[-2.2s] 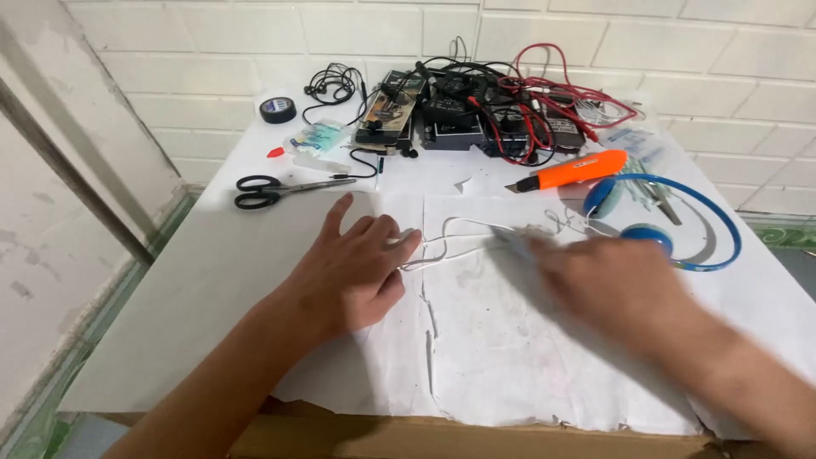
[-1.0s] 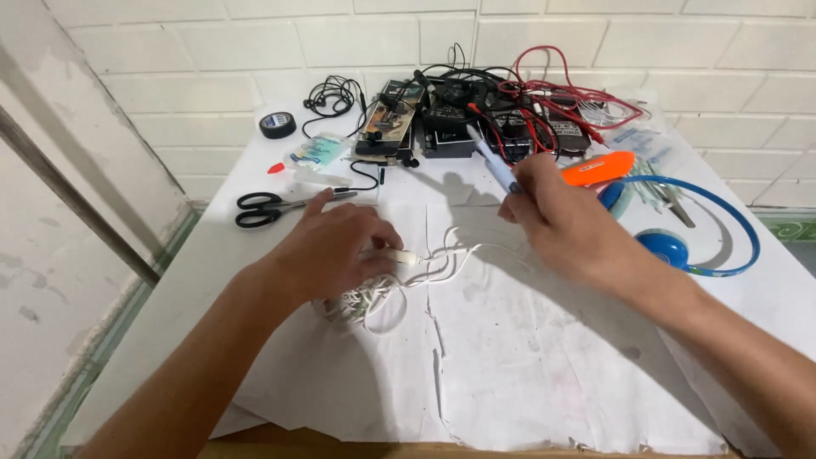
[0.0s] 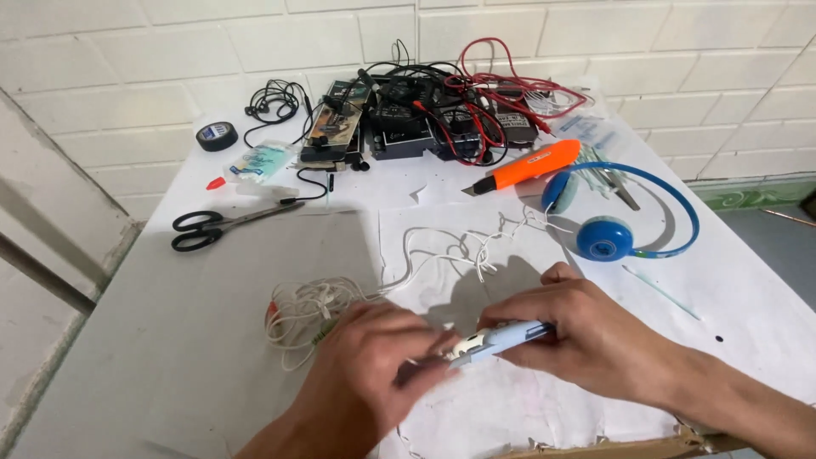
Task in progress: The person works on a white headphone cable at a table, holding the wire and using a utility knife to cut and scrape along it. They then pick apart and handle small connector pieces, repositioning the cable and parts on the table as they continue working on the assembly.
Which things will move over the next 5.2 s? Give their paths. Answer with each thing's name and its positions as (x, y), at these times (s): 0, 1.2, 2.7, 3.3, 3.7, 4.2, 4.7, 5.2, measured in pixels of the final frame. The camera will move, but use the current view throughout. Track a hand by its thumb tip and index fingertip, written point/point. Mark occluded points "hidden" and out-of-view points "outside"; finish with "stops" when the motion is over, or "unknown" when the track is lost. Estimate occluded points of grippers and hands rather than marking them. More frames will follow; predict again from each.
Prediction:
light blue craft knife: (497, 340) (484, 255) (493, 292) (518, 279) (523, 264) (531, 267) (527, 272) (532, 305)
white headphone cable with inline control: (467, 344) (446, 250) (472, 256) (455, 247) (469, 246) (496, 251) (485, 247) (504, 263)
left hand: (450, 375)/(452, 360) (437, 285)/(454, 299) (438, 304)/(449, 285) (428, 289)/(450, 301) (447, 285)/(465, 312) (475, 293)/(500, 327) (462, 294)/(483, 321) (471, 325)/(480, 318)
right hand: (508, 359)/(487, 343) (517, 274)/(495, 265) (516, 315)/(501, 274) (531, 310)/(523, 256) (542, 292)/(542, 240) (561, 300)/(555, 242) (558, 300)/(547, 249) (565, 329)/(544, 283)

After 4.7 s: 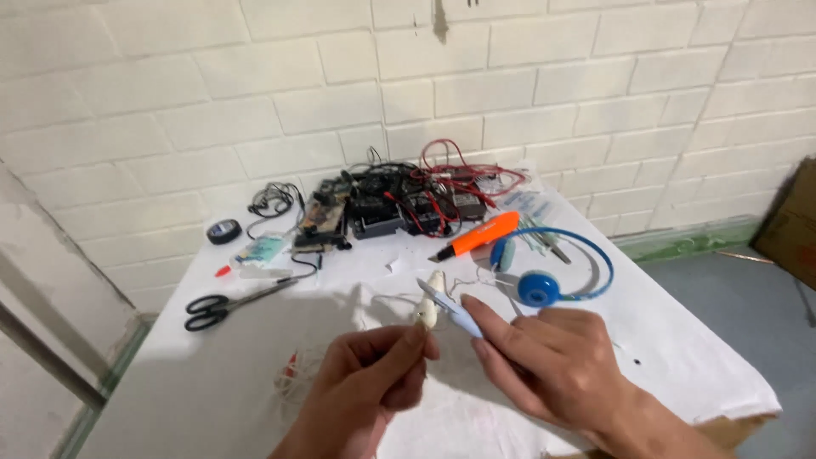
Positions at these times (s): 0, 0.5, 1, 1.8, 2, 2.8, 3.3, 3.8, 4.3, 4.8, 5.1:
light blue craft knife: (462, 317) (460, 341) (452, 349) (455, 338) (454, 346) (446, 336) (470, 324) (475, 321) (455, 348) (476, 301) (547, 292)
white headphone cable with inline control: (431, 302) (446, 313) (429, 310) (433, 310) (435, 309) (434, 309) (435, 321) (437, 319) (435, 286) (439, 297) (461, 372)
left hand: (417, 339)/(435, 360) (425, 363)/(431, 357) (392, 359)/(406, 332) (395, 361)/(413, 329) (397, 356)/(414, 324) (393, 363)/(409, 328) (402, 360)/(417, 335) (413, 359)/(422, 333) (415, 324)/(434, 334) (417, 332)/(432, 363) (439, 385)/(438, 388)
right hand: (488, 338)/(471, 299) (489, 358)/(466, 324) (471, 378)/(460, 332) (478, 362)/(465, 321) (478, 368)/(463, 330) (468, 362)/(456, 326) (488, 352)/(475, 315) (491, 349)/(481, 309) (469, 369)/(460, 328) (494, 325)/(485, 286) (585, 318)/(575, 300)

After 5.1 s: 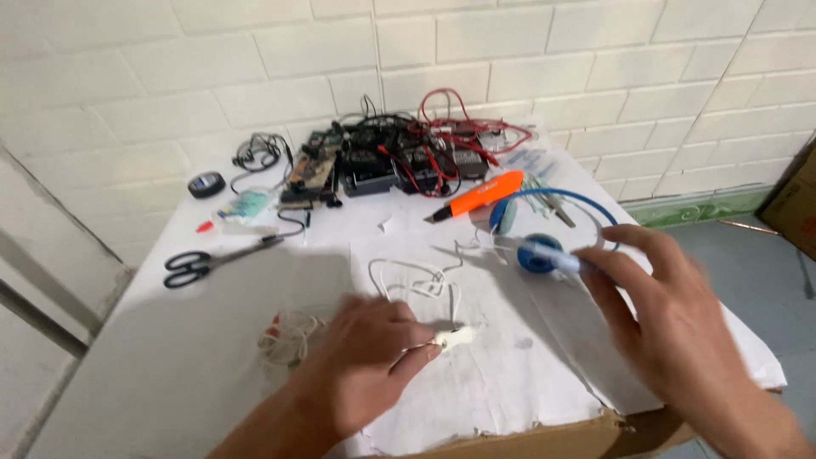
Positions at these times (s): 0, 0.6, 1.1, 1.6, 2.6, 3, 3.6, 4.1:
light blue craft knife: (551, 255) (402, 254) stops
orange utility knife: (482, 195) (482, 195) (482, 195) (482, 195) (482, 195) (462, 201) (547, 318) (509, 316)
white headphone cable with inline control: (455, 338) (451, 351) (457, 344) (404, 293) (473, 374) (470, 340) (432, 245) (445, 257)
left hand: (432, 351)/(430, 353) (436, 367)/(431, 359) (439, 364)/(438, 351) (380, 311)/(383, 311) (454, 384)/(443, 380) (450, 351)/(433, 346) (413, 261)/(432, 272) (430, 281)/(443, 282)
right hand: (589, 284)/(580, 264) (479, 353)/(462, 324) (490, 350)/(473, 335) (689, 289)/(669, 273) (465, 202)/(458, 204) (491, 200)/(473, 199) (559, 351)/(537, 332) (517, 346)/(503, 344)

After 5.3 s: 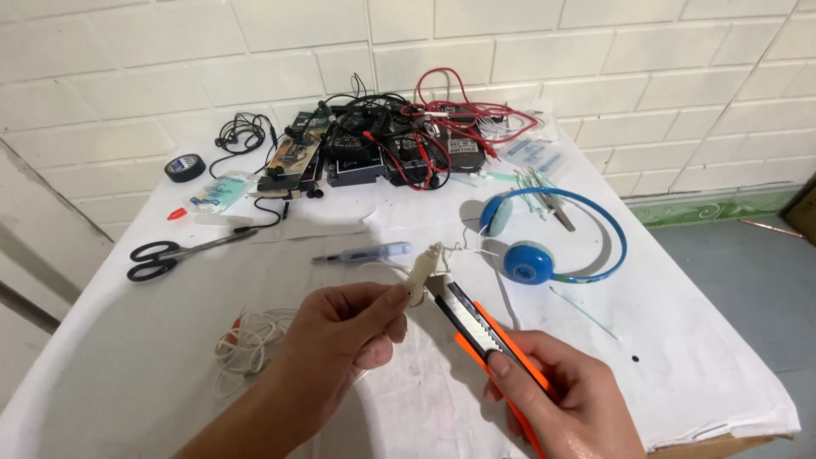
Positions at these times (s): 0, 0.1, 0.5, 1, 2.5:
orange utility knife: (491, 347) (490, 344) (487, 342) (484, 345) (515, 365)
white headphone cable with inline control: (422, 272) (421, 271) (420, 273) (421, 278) (399, 280)
right hand: (496, 359)/(480, 357) (492, 355)/(476, 359) (490, 358)/(474, 362) (492, 362)/(472, 356) (499, 424)/(516, 360)

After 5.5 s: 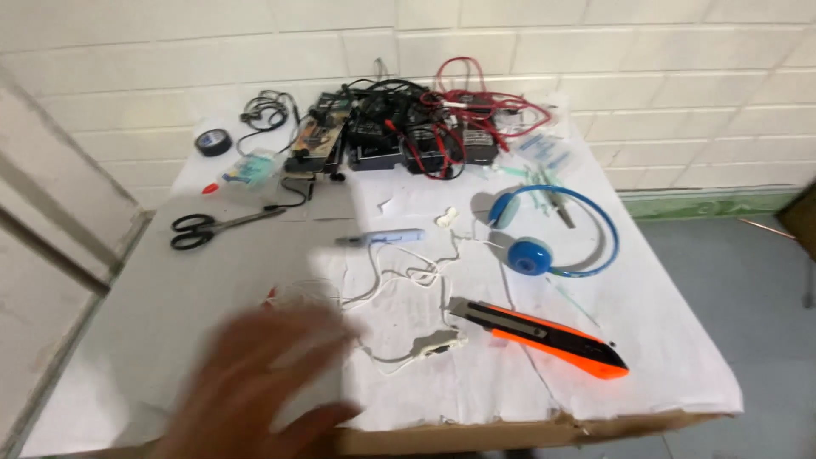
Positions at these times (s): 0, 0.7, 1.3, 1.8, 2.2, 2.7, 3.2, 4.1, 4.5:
light blue craft knife: (385, 237) (385, 237) (385, 237) (382, 207) (390, 196) stops
orange utility knife: (542, 337) (622, 285) (646, 305) stops
white headphone cable with inline control: (436, 346) (412, 295) (377, 273) (399, 266) (400, 248) (420, 241) (425, 244) (414, 244) (419, 249)
left hand: (366, 408)/(373, 345) (237, 250)/(251, 236) (354, 293)/(371, 275) (391, 273)/(397, 264) (387, 267)/(401, 235) (413, 246)/(419, 191) (439, 248)/(437, 218) (425, 257)/(422, 223) (416, 256)/(425, 229)
right hand: (353, 401)/(395, 340) (648, 311)/(635, 268) (474, 220)/(451, 210) (409, 210)/(402, 202) (436, 229)/(410, 211) (435, 252)/(424, 241) (453, 248)/(441, 259) (440, 246)/(439, 250) (451, 248)/(449, 248)

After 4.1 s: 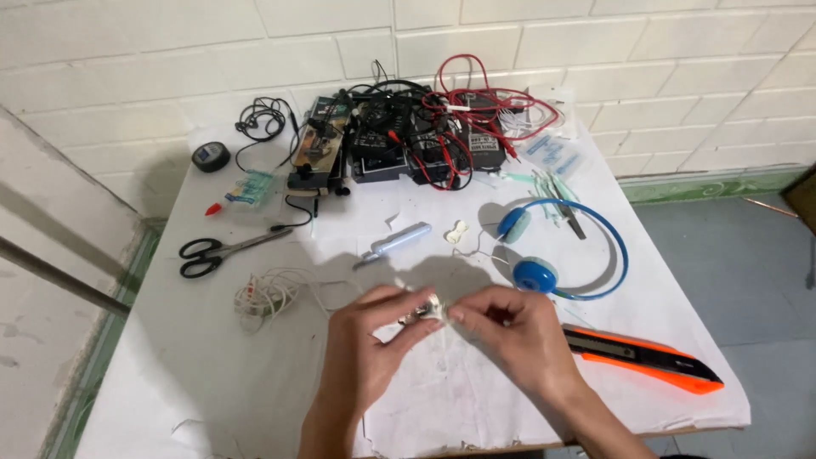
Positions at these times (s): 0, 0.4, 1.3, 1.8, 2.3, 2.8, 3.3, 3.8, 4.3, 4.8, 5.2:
white headphone cable with inline control: (427, 310) (432, 313) (432, 310) (438, 296) (437, 303) (427, 324) (435, 321) (436, 338) (414, 336) (414, 345) (417, 351)
left hand: (438, 331)/(436, 295) (429, 326)/(438, 297) (428, 324)/(436, 296) (434, 302)/(433, 288) (435, 327)/(432, 293) (436, 349)/(430, 312) (425, 346)/(431, 318) (416, 351)/(425, 335) (395, 363)/(402, 331) (408, 365)/(409, 338) (409, 364)/(412, 347)
right hand: (454, 316)/(452, 318) (464, 315)/(461, 311) (474, 322)/(476, 302) (453, 308)/(452, 291) (460, 308)/(452, 297) (462, 346)/(454, 307) (463, 311)/(450, 300) (477, 335)/(466, 324) (478, 330)/(469, 318) (438, 359)/(435, 335) (427, 360)/(426, 344)

